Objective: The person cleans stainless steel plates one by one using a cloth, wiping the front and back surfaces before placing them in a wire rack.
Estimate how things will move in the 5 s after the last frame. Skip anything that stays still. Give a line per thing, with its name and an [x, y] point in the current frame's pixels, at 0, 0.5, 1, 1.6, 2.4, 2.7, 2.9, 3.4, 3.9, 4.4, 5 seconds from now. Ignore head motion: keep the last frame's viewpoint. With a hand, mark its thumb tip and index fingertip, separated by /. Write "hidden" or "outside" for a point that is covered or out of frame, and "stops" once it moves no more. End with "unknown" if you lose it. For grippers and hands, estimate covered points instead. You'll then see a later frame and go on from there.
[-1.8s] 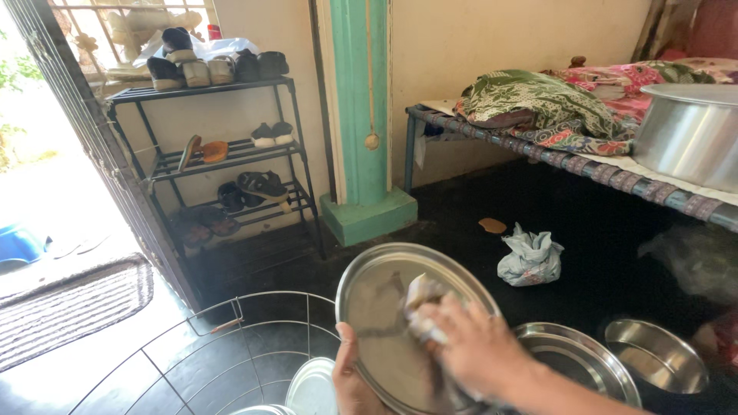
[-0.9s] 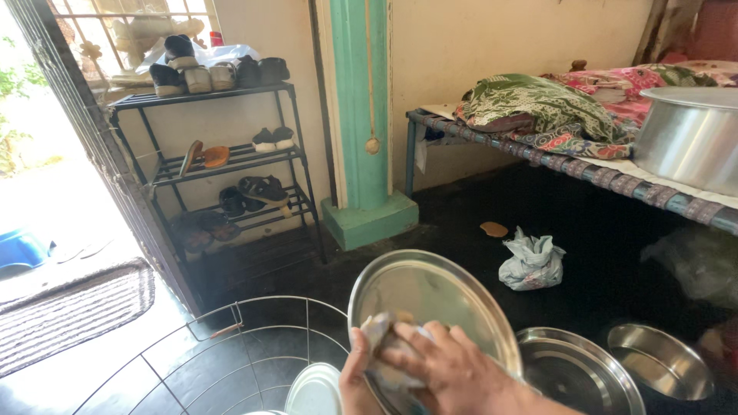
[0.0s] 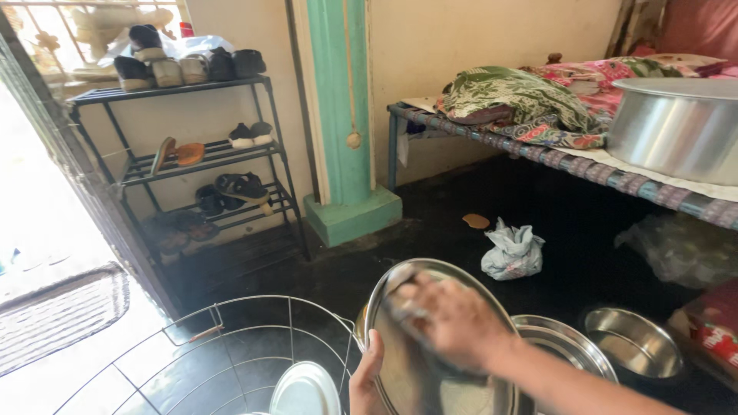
round stainless steel plate: [441, 348] [412, 334] [401, 334] [394, 337] [419, 343] [452, 363] [406, 336] [443, 359] [437, 354] [383, 333] [457, 382]
checked wiping cloth: [413, 309] [379, 341] [385, 340] [397, 344] [393, 356] [453, 312] [440, 334] [451, 314] [403, 327] [457, 369] [421, 327]
left hand: [368, 329]/[398, 302] [334, 322]/[382, 304] [327, 318]/[374, 299] [322, 321]/[373, 308] [343, 318]/[393, 314] [376, 326]/[416, 321] [340, 322]/[385, 310] [371, 322]/[409, 313] [365, 324]/[396, 313] [324, 321]/[364, 309] [396, 331]/[415, 316]
right hand: [407, 325]/[397, 297] [393, 376]/[369, 326] [393, 374]/[375, 331] [401, 378]/[381, 341] [409, 389]/[379, 350] [437, 314]/[432, 280] [427, 346]/[423, 312] [431, 308]/[426, 273] [393, 345]/[387, 311] [419, 336]/[408, 307] [412, 316]/[387, 293]

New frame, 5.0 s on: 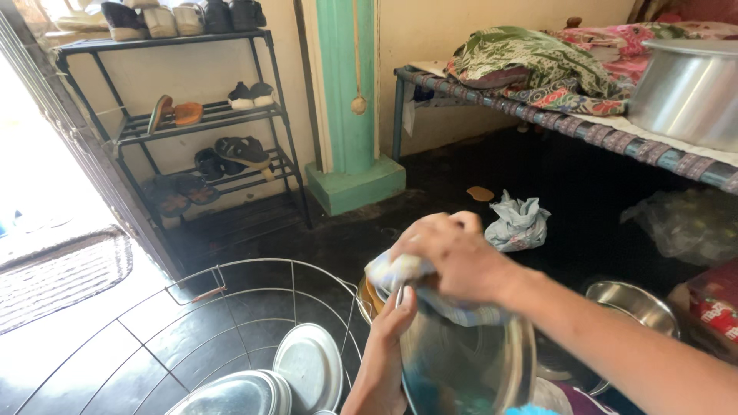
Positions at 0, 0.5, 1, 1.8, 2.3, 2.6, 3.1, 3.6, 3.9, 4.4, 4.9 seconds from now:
round stainless steel plate: [466, 346] [423, 304] [424, 293] [432, 276] [426, 311] [420, 270] [416, 317] [409, 245] [393, 265] [431, 275] [419, 286]
checked wiping cloth: [429, 290] [480, 264] [458, 247] [496, 239] [455, 261] [481, 250] [446, 272] [479, 272] [451, 226] [402, 277] [457, 290]
left hand: [406, 292]/[424, 279] [385, 286]/[387, 267] [381, 286]/[384, 269] [401, 243]/[400, 235] [402, 268]/[397, 264] [381, 255]/[382, 258] [411, 277]/[413, 256] [358, 235]/[371, 225] [338, 234]/[355, 244] [352, 237]/[385, 257] [345, 243]/[377, 263]
right hand: [420, 280]/[395, 256] [450, 226]/[451, 209] [440, 223]/[430, 194] [475, 200]/[470, 177] [437, 235]/[420, 210] [462, 200]/[461, 186] [429, 239]/[417, 212] [471, 210]/[477, 201] [447, 198]/[474, 163] [389, 270]/[392, 216] [429, 245]/[439, 222]

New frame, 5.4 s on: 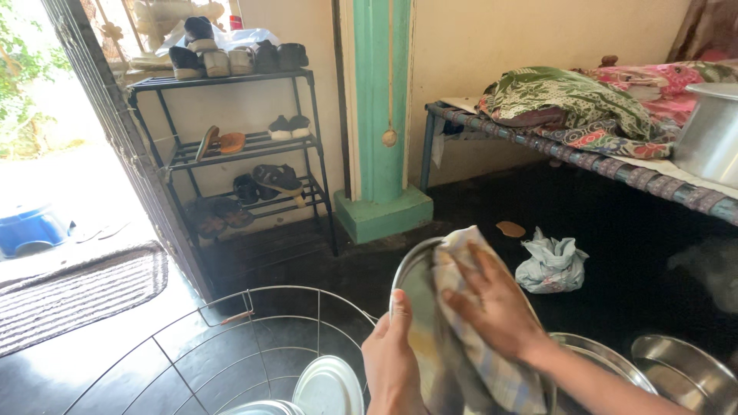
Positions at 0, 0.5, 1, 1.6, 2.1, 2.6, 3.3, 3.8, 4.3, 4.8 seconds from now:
round stainless steel plate: [470, 340] [464, 333] [454, 326] [465, 330] [438, 324] [446, 327] [452, 316] [452, 303] [450, 273] [456, 275]
checked wiping cloth: [484, 323] [423, 322] [410, 313] [421, 309] [426, 321] [475, 329] [516, 301] [497, 264] [485, 249] [525, 258]
left hand: [396, 292]/[419, 309] [389, 291]/[413, 304] [368, 292]/[398, 299] [382, 294]/[409, 304] [366, 286]/[397, 304] [382, 289]/[406, 300] [412, 296]/[413, 297] [430, 249]/[439, 232] [402, 258]/[392, 250] [417, 237]/[403, 233]
right hand: [443, 301]/[447, 254] [418, 351]/[408, 298] [415, 359]/[412, 305] [419, 354]/[411, 295] [419, 353]/[417, 301] [449, 313]/[457, 279] [495, 262]/[493, 234] [476, 232]/[469, 208] [466, 195]/[455, 176] [516, 203]/[511, 200]

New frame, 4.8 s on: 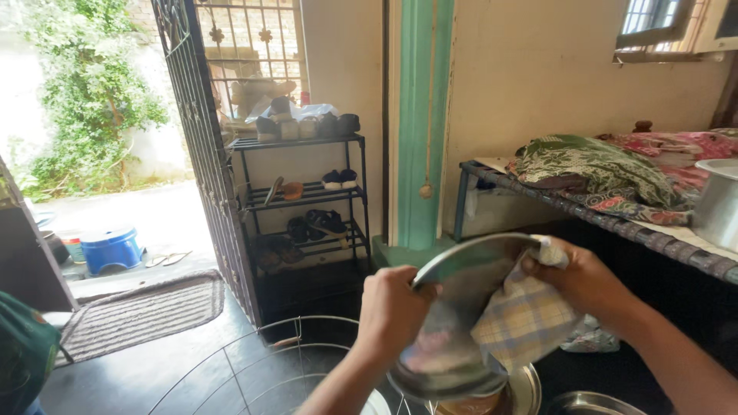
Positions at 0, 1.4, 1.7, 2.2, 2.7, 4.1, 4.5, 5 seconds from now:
round stainless steel plate: [467, 319] [459, 331] [449, 331] [439, 337] [434, 333] [437, 335] [441, 342] [418, 337]
checked wiping cloth: [526, 311] [478, 327] [469, 326] [444, 334] [468, 337] [453, 341] [408, 327] [387, 317]
left hand: [437, 287]/[427, 284] [492, 332]/[504, 329] [525, 347]/[519, 338] [421, 334]/[407, 326] [396, 333]/[391, 325] [383, 311]/[390, 331] [373, 311]/[391, 332] [348, 311]/[368, 334]
right hand: [518, 266]/[515, 263] [477, 293]/[476, 280] [468, 292]/[465, 278] [437, 310]/[429, 291] [469, 297]/[466, 295] [437, 301]/[459, 274] [400, 339]/[393, 318] [380, 363]/[383, 322]

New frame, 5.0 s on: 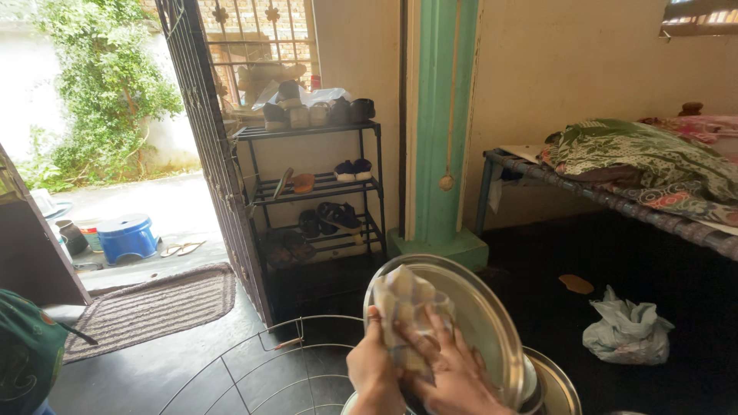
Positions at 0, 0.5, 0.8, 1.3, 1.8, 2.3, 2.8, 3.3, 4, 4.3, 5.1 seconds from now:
round stainless steel plate: [444, 339] [420, 332] [480, 350] [463, 346] [446, 334] [471, 356] [469, 355] [472, 378] [459, 352] [451, 354] [452, 355]
checked wiping cloth: [409, 317] [410, 326] [457, 331] [429, 334] [457, 342] [500, 350] [450, 352] [465, 363] [476, 331] [465, 334] [471, 335]
left hand: [367, 310]/[389, 334] [358, 302]/[385, 329] [408, 308]/[418, 351] [389, 307]/[411, 340] [381, 296]/[405, 336] [433, 324]/[431, 356] [405, 314]/[414, 349] [424, 348]/[427, 352] [435, 323]/[418, 326] [427, 321]/[415, 326] [435, 319]/[425, 311]
right hand: [403, 369]/[405, 322] [412, 373]/[416, 333] [437, 331]/[437, 289] [417, 371]/[412, 326] [444, 351]/[449, 313] [486, 317]/[486, 298] [449, 329]/[436, 306] [442, 356]/[416, 317] [480, 290]/[473, 273] [463, 303]/[449, 277] [480, 301]/[465, 278]

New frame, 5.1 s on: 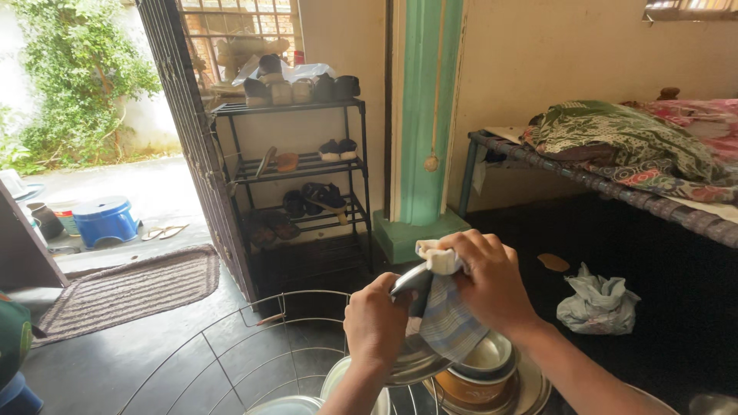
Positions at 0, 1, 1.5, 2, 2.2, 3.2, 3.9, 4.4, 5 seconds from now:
round stainless steel plate: [429, 325] [438, 320] [433, 333] [423, 337] [422, 339] [442, 299] [393, 286] outside [295, 406]
checked wiping cloth: [447, 305] [476, 313] [451, 309] [445, 309] [444, 313] [472, 295] [443, 337] [455, 335] [521, 319]
left hand: [413, 291]/[403, 284] [413, 289]/[400, 285] [414, 287]/[406, 274] [418, 282]/[410, 278] [414, 294]/[406, 285] [383, 253]/[395, 293] [356, 256]/[350, 257] [299, 414]/[300, 406] [336, 412]/[337, 399]
right hand: [457, 273]/[443, 250] [479, 266]/[477, 257] [454, 275]/[433, 252] [457, 270]/[437, 253] [445, 278]/[424, 257] [449, 270]/[457, 244] [442, 296]/[440, 280] [452, 296]/[448, 279] [529, 275]/[525, 258]

